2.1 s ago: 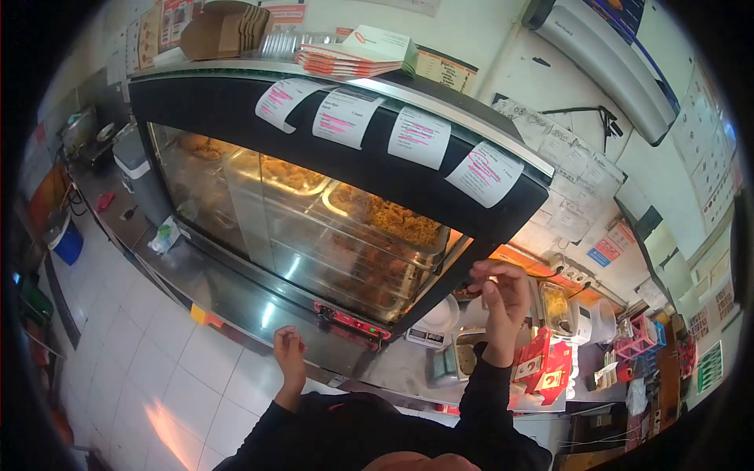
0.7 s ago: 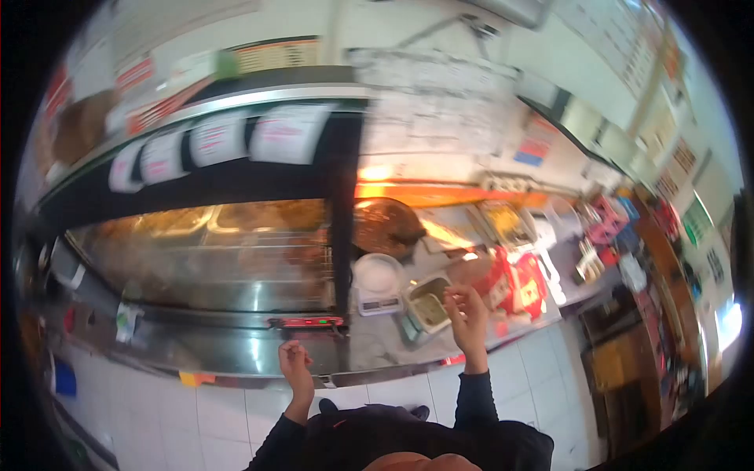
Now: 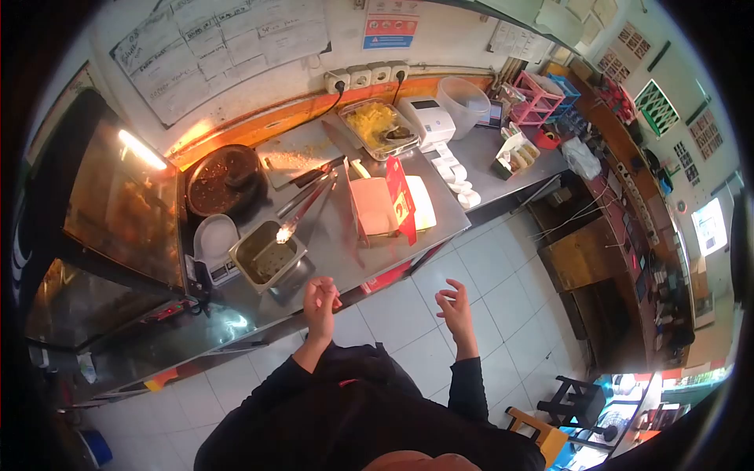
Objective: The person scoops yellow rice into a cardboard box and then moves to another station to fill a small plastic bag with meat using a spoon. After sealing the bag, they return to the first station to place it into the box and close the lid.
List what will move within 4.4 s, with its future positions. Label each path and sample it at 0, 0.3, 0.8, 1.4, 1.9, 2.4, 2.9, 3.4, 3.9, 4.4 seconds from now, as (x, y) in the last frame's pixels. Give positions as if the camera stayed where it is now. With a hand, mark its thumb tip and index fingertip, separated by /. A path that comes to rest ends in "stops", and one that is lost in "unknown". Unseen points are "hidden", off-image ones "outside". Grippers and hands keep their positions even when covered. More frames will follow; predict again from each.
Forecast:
red and white cardboard box: (372, 208) (372, 208) (369, 209) (358, 206) (359, 196) (369, 175) (372, 184) (415, 149) (370, 196) (381, 181)
red and white cardboard box: (413, 204) (415, 204) (414, 199) (416, 178) (420, 174) (420, 174) (420, 174) (420, 174) (406, 194) (408, 197)
translucent round plastic tub: (462, 106) (462, 106) (462, 106) (462, 106) (466, 99) (476, 151) (484, 130) (484, 132) (484, 132) (480, 121)
small dark condiment sachets: hidden hidden hidden hidden hidden hidden (480, 135) (446, 170) hidden hidden
left hand: (332, 284)/(329, 278) (336, 243)/(333, 240) (387, 233)/(385, 232) (388, 222)/(381, 227) (396, 216)/(391, 206) (391, 198)/(384, 191) (392, 213)/(387, 207) (462, 149)/(455, 149) (377, 215)/(365, 207) (386, 190)/(379, 183)
right hand: (437, 292)/(448, 277) (423, 224)/(435, 219) (410, 224)/(411, 225) (428, 193)/(422, 197) (460, 112)/(459, 106) (458, 134)/(460, 135) (479, 116)/(480, 112) (463, 140)/(458, 136) (410, 200)/(401, 191) (480, 134)/(495, 115)

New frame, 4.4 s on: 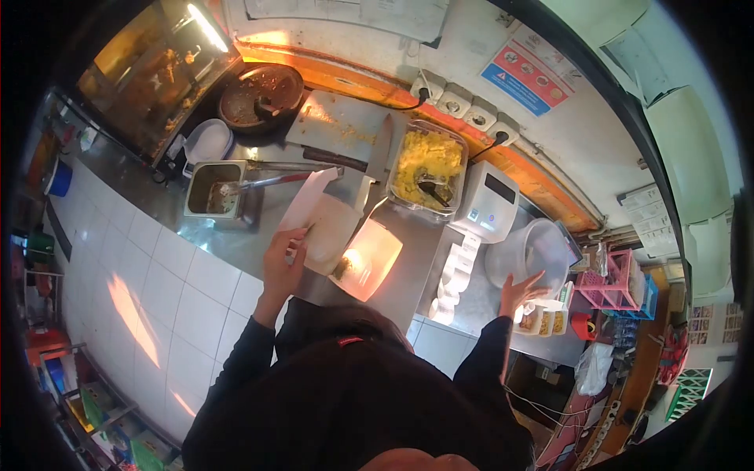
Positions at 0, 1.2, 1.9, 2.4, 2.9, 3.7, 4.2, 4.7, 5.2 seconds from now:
translucent round plastic tub: (530, 259) (539, 232) stops
black measuring scoop: (432, 191) (427, 167) (423, 161) (431, 193) (414, 186) (442, 190) (386, 257) (383, 276) (362, 288)
left hand: (304, 242)/(303, 229) (298, 319)/(315, 340) (305, 318)/(319, 335) (295, 320)/(308, 334) (297, 319)/(310, 335) (295, 322)/(310, 339) (352, 303)/(353, 297) (349, 278)/(351, 260) (356, 258)/(358, 246)
right hand: (515, 271)/(548, 270) (423, 184)/(435, 161) (427, 174)/(429, 149) (437, 198)/(435, 191) (426, 183)/(434, 189) (454, 191)/(461, 199) (408, 255)/(397, 255) (400, 283)/(390, 280) (378, 296)/(377, 278)

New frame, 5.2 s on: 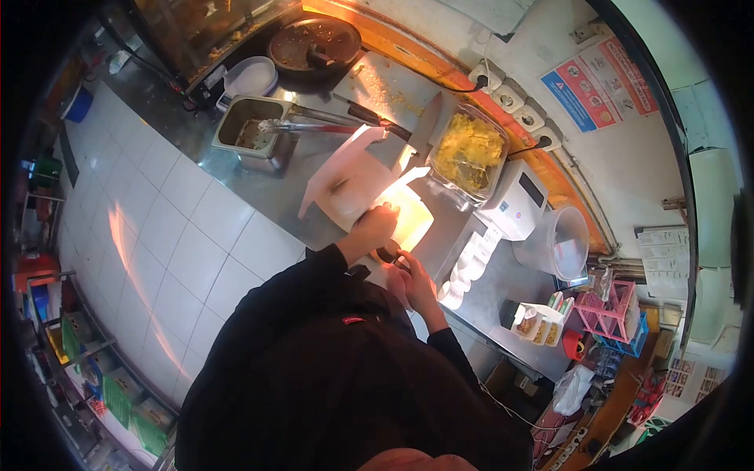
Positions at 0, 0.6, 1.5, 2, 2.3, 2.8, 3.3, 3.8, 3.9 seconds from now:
black measuring scoop: (389, 253) (470, 198) (447, 163) (454, 170) (469, 173) (447, 169) (463, 174) (476, 156) (453, 149)
left hand: (386, 222)/(389, 211) (290, 310)/(298, 345) (318, 270)/(334, 294) (312, 274)/(329, 295) (315, 267)/(330, 294) unknown
right hand: (404, 264)/(407, 246) (485, 211)/(474, 220) (459, 168)/(457, 162) (468, 167)/(473, 173) (476, 164)/(474, 170) (461, 170)/(459, 172) (479, 172)/(485, 179) (496, 158)/(501, 169) (476, 145)/(477, 157)

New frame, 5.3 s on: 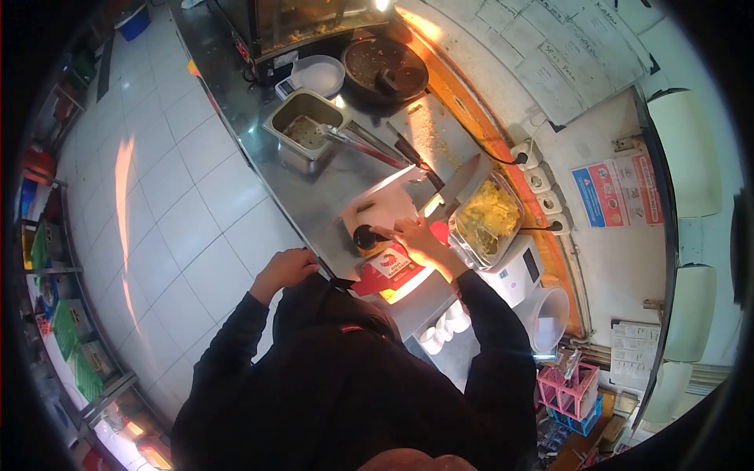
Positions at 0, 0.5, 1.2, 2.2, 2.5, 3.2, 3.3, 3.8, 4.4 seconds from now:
black measuring scoop: (368, 237) (476, 206) (492, 242) hidden hidden hidden hidden hidden hidden
left hand: (317, 265)/(312, 261) (332, 269)/(325, 263) (384, 253)/(385, 248) (109, 234)/(110, 228) (135, 138)/(139, 133) (120, 209)/(119, 213) (118, 204)/(117, 209) (125, 67)/(124, 71) (120, 44)/(121, 47)
right hand: (404, 238)/(375, 226) (495, 224)/(485, 218) (494, 278)/(492, 284) (214, 255)/(218, 248) (207, 206)/(214, 203) (153, 84)/(151, 87) (143, 73)/(141, 76) (152, 12)/(155, 12) outside

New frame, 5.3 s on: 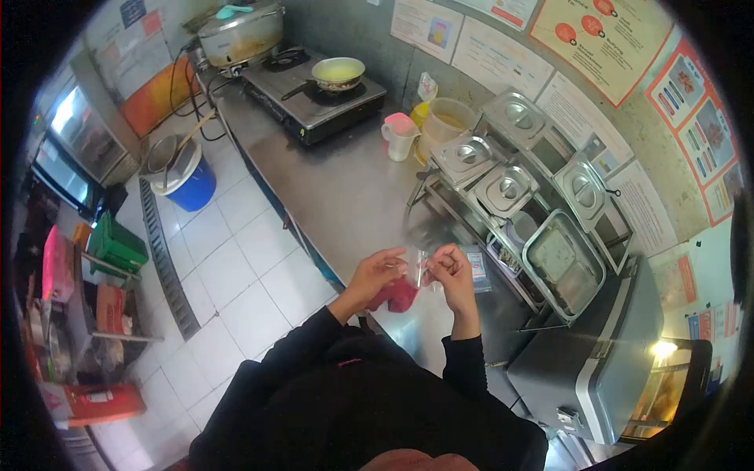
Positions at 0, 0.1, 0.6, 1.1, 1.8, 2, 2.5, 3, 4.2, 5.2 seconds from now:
small clear plastic bag: (418, 266) (419, 264) (415, 228) (409, 237) (424, 258) (426, 274) (424, 287) (447, 271) (358, 173) (358, 185)
rectangular steel pan lid: (505, 188) (505, 188) (505, 188) (505, 188) (505, 188) (505, 188) (505, 188) (505, 188) (503, 183) (389, 249)
left hand: (403, 264)/(407, 257) (404, 258)/(408, 256) (411, 231)/(405, 228) (405, 233)/(397, 228) (422, 252)/(417, 245) (427, 273)/(427, 267) (443, 278)/(442, 288) (457, 271)/(459, 269) (366, 176)/(372, 167) (361, 189)/(367, 182)
right hand: (432, 260)/(437, 256) (431, 253)/(436, 249) (415, 232)/(418, 232) (418, 237)/(422, 242) (428, 266)/(432, 272) (440, 287)/(441, 291) (444, 293)/(435, 296) (464, 285)/(468, 289) (508, 176)/(516, 175) (457, 266)/(463, 262)

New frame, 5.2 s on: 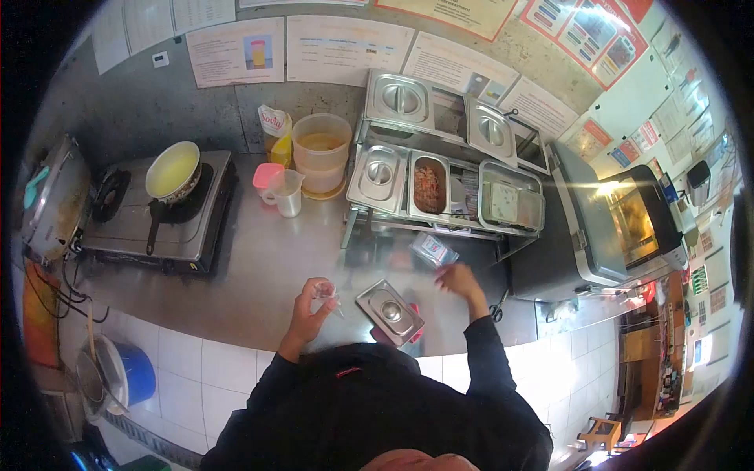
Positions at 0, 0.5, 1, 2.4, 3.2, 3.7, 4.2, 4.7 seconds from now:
right hand: (438, 272)/(438, 264) (445, 175)/(442, 180) (454, 172)/(449, 175) (464, 184)/(456, 181) (482, 200)/(477, 193) (447, 191)/(443, 187) (463, 193)/(459, 188) (479, 205)/(472, 199)

